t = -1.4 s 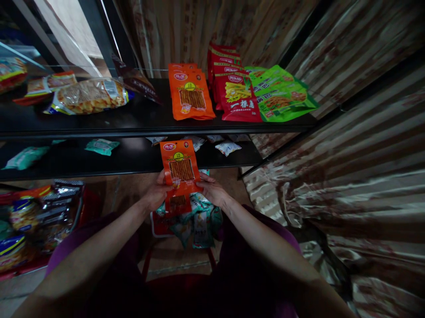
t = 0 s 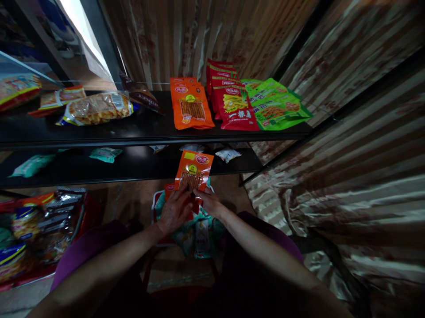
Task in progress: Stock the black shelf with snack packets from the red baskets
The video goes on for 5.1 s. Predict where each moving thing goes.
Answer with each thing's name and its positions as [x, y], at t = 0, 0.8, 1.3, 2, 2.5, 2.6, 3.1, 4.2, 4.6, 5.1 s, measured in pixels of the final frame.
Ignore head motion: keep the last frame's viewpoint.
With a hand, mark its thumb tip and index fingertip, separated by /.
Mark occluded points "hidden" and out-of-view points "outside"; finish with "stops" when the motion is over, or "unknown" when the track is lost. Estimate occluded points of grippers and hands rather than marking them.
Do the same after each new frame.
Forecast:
orange snack stick packet: [193, 175] [181, 190] [180, 189] [181, 187] [180, 185] [180, 185] [183, 181] [179, 181] [175, 187] [179, 188]
left hand: [193, 206]/[195, 193] [167, 178]/[164, 178] [165, 177]/[163, 177] [169, 182]/[168, 180] [168, 182]/[167, 179] [169, 182]/[168, 179] [173, 191]/[175, 183] unknown
right hand: [194, 191]/[191, 186] [191, 195]/[187, 191] [193, 194]/[189, 189] [194, 193]/[191, 186] [195, 198]/[189, 186] [195, 198]/[190, 185] [197, 196]/[193, 183] [182, 212]/[176, 193] [191, 192]/[186, 186] [193, 191]/[193, 190]

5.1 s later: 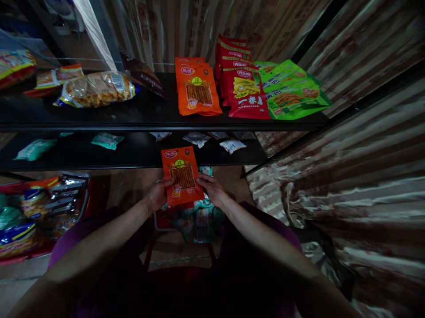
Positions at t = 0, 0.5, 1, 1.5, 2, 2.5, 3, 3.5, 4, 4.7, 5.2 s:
orange snack stick packet: [182, 177] [184, 175] [189, 186] [205, 95] [199, 85] [198, 93] [198, 89] [199, 99] [199, 96] [197, 99] [198, 100]
left hand: [177, 181]/[180, 176] [180, 192]/[182, 177] [184, 201]/[185, 186] [191, 112]/[190, 105] [191, 93]/[188, 92] [186, 101]/[180, 90] [204, 103]/[203, 93] [207, 114]/[209, 98] stops
right hand: [196, 180]/[196, 179] [198, 179]/[197, 176] [204, 192]/[200, 189] [224, 103]/[220, 101] [219, 87]/[214, 87] [216, 97]/[217, 85] [206, 86]/[202, 80] [188, 84]/[190, 79] [189, 81]/[190, 74] [178, 80]/[182, 78] [181, 76]/[185, 70]

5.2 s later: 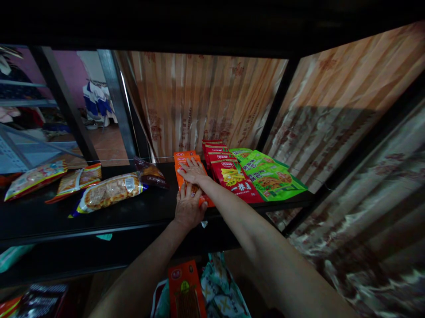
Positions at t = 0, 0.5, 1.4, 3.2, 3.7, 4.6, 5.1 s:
orange snack stick packet: [186, 296] [186, 296] [186, 296] [184, 298] [189, 315] [190, 303] [194, 288]
right hand: [178, 170]/[180, 163] [183, 172]/[184, 166] [186, 170]/[186, 164] [195, 317]/[192, 312] outside/[192, 317] outside/[200, 304] [209, 280]/[205, 276]

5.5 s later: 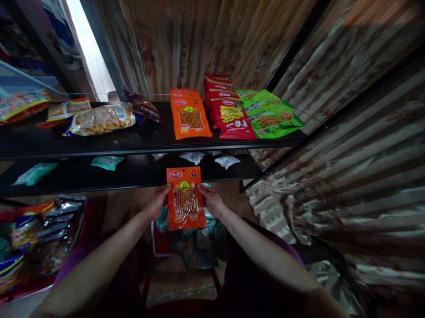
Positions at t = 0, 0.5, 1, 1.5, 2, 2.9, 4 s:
orange snack stick packet: [185, 199] [185, 198] [182, 195] [180, 190] [185, 183] [177, 185] [170, 203]
left hand: [172, 185]/[172, 190] [173, 189]/[172, 193] [171, 190]/[171, 191] [168, 186]/[169, 185] [177, 204]/[177, 199] [165, 188]/[161, 186] [155, 179]/[153, 177]
right hand: [196, 186]/[194, 187] [195, 185]/[195, 186] [194, 186]/[193, 187] [193, 195]/[192, 190] [195, 190]/[195, 185] [193, 205]/[188, 188] [193, 213]/[183, 200]

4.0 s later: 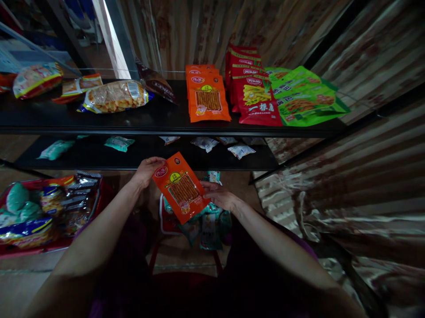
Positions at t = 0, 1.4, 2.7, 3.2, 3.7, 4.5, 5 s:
orange snack stick packet: [181, 187] [185, 171] [195, 193] [191, 185] [183, 170] [186, 167] [186, 166]
left hand: [167, 162]/[164, 161] [182, 177]/[183, 175] [184, 177]/[191, 179] [179, 171]/[182, 170] [167, 162]/[173, 161] [180, 181]/[180, 165] [181, 180]/[180, 164]
right hand: [204, 199]/[194, 186] [198, 189]/[193, 176] [211, 169]/[214, 170] [210, 172]/[209, 172] [203, 188]/[203, 183] [206, 183]/[207, 178] [207, 180]/[208, 169]

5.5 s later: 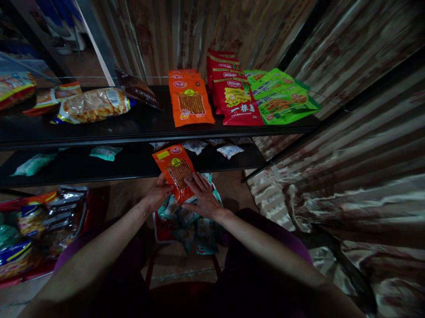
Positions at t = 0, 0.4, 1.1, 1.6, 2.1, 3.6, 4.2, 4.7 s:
orange snack stick packet: [178, 173] [179, 174] [186, 171] [185, 173] [180, 176] [187, 189] [192, 184] [197, 154]
left hand: [177, 188]/[175, 172] [179, 187]/[177, 172] [171, 178]/[170, 170] [175, 183]/[173, 174] [172, 183]/[169, 170] [175, 193]/[175, 193] [179, 188]/[177, 189] [182, 160]/[178, 163]
right hand: [184, 205]/[185, 180] [194, 194]/[182, 179] [198, 179]/[193, 174] [197, 181]/[193, 179] [201, 179]/[197, 175] [200, 191]/[200, 188] [209, 185]/[206, 184] [216, 155]/[212, 153]

